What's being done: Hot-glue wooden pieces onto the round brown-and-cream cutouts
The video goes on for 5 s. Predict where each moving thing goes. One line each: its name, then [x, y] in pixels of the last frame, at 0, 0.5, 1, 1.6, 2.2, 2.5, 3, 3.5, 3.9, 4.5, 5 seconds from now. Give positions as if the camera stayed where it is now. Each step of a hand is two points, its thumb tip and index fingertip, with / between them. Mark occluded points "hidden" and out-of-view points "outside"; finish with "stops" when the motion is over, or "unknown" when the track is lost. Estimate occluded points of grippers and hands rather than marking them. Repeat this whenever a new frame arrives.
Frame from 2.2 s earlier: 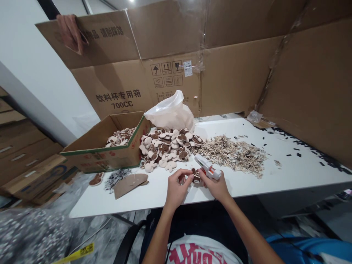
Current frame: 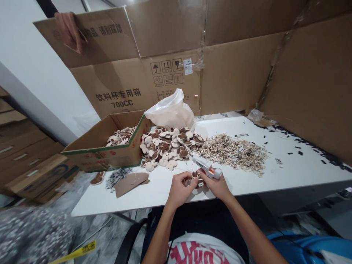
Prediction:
brown-and-cream cutout: [197, 179] [197, 179] [197, 179] [196, 179] [189, 175] [188, 175] [190, 173] [192, 174] stops
left hand: [197, 178]/[195, 185] [197, 177]/[196, 183] [196, 179]/[194, 185] [195, 179]/[194, 185] [189, 174]/[189, 180] [190, 174]/[191, 179] [192, 172]/[193, 178] [194, 174]/[194, 178] [193, 175]/[193, 171] [191, 174]/[189, 167] [188, 171]/[192, 172]

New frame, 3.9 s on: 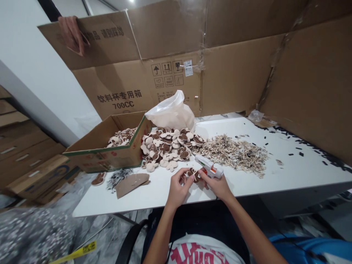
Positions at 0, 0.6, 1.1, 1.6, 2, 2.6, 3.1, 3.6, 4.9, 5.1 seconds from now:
left hand: [194, 176]/[194, 172] [192, 175]/[189, 167] [189, 172]/[192, 173] [190, 172]/[191, 174] [191, 173]/[190, 176] [188, 173]/[188, 178] [189, 172]/[191, 175] [187, 173]/[189, 183] [191, 174]/[192, 176] [191, 173]/[192, 176]

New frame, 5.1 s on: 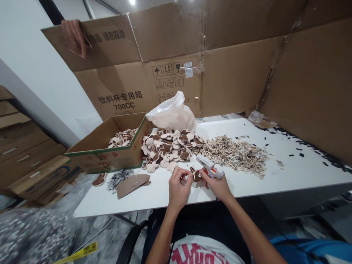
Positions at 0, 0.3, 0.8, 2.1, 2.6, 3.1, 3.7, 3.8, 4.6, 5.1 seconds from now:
white hot glue gun: [211, 166] [211, 166] [211, 168] [211, 167] [218, 164] [221, 163] [224, 162] [225, 163] [224, 163] [214, 165]
brown-and-cream cutout: [195, 175] [195, 174] [191, 176] [192, 172] [174, 166] hidden hidden hidden hidden hidden
brown-and-cream cutout: hidden hidden hidden hidden hidden hidden hidden hidden [143, 162] [177, 170]
left hand: [191, 174]/[192, 176] [190, 174]/[190, 177] [195, 175]/[192, 183] [194, 176]/[191, 180] [174, 171]/[172, 170] unknown
right hand: [199, 170]/[201, 175] [200, 170]/[201, 174] [199, 171]/[200, 176] [200, 170]/[200, 174] [207, 164]/[205, 169] [210, 162]/[209, 167] [214, 161]/[212, 164] [214, 160]/[212, 164] [213, 161]/[211, 164] [205, 168]/[203, 171]

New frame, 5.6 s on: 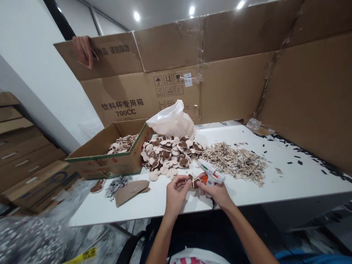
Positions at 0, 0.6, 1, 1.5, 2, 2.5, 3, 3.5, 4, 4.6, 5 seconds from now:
white hot glue gun: [212, 173] [212, 172] [213, 172] [214, 170] [210, 173] [201, 181] stops
brown-and-cream cutout: [194, 181] [194, 180] [195, 179] [194, 178] [179, 177] [173, 175] stops
left hand: [192, 182]/[190, 179] [128, 171]/[129, 171] [122, 174]/[121, 173] [193, 183]/[190, 178] [180, 178]/[178, 176] [176, 177]/[173, 176] stops
right hand: [198, 182]/[200, 178] [199, 180]/[200, 177] [200, 177]/[201, 176] [199, 177]/[201, 175] [200, 176]/[198, 178] [195, 186]/[196, 196] [194, 189]/[199, 200] [196, 190]/[199, 200] [197, 190]/[199, 199] [197, 190]/[200, 199] [196, 188]/[199, 197]

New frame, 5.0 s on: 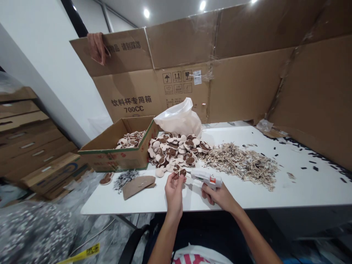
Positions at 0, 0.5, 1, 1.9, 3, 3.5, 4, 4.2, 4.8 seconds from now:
white hot glue gun: [208, 178] [214, 179] [221, 172] [232, 169] [231, 169] [229, 170] stops
brown-and-cream cutout: [180, 172] [183, 173] [204, 186] [212, 174] [211, 174] [210, 176] stops
left hand: [182, 174]/[179, 173] [185, 175]/[184, 174] [203, 187]/[204, 184] [204, 187]/[207, 182] [205, 180]/[202, 179] [205, 182]/[203, 181] [206, 183]/[205, 182] [206, 184]/[205, 184] [201, 180]/[199, 182]
right hand: [202, 186]/[205, 195] [207, 184]/[203, 185] [209, 175]/[208, 178] [219, 168]/[219, 172] [217, 168]/[218, 172] [215, 169]/[217, 173] [211, 171]/[214, 173] stops

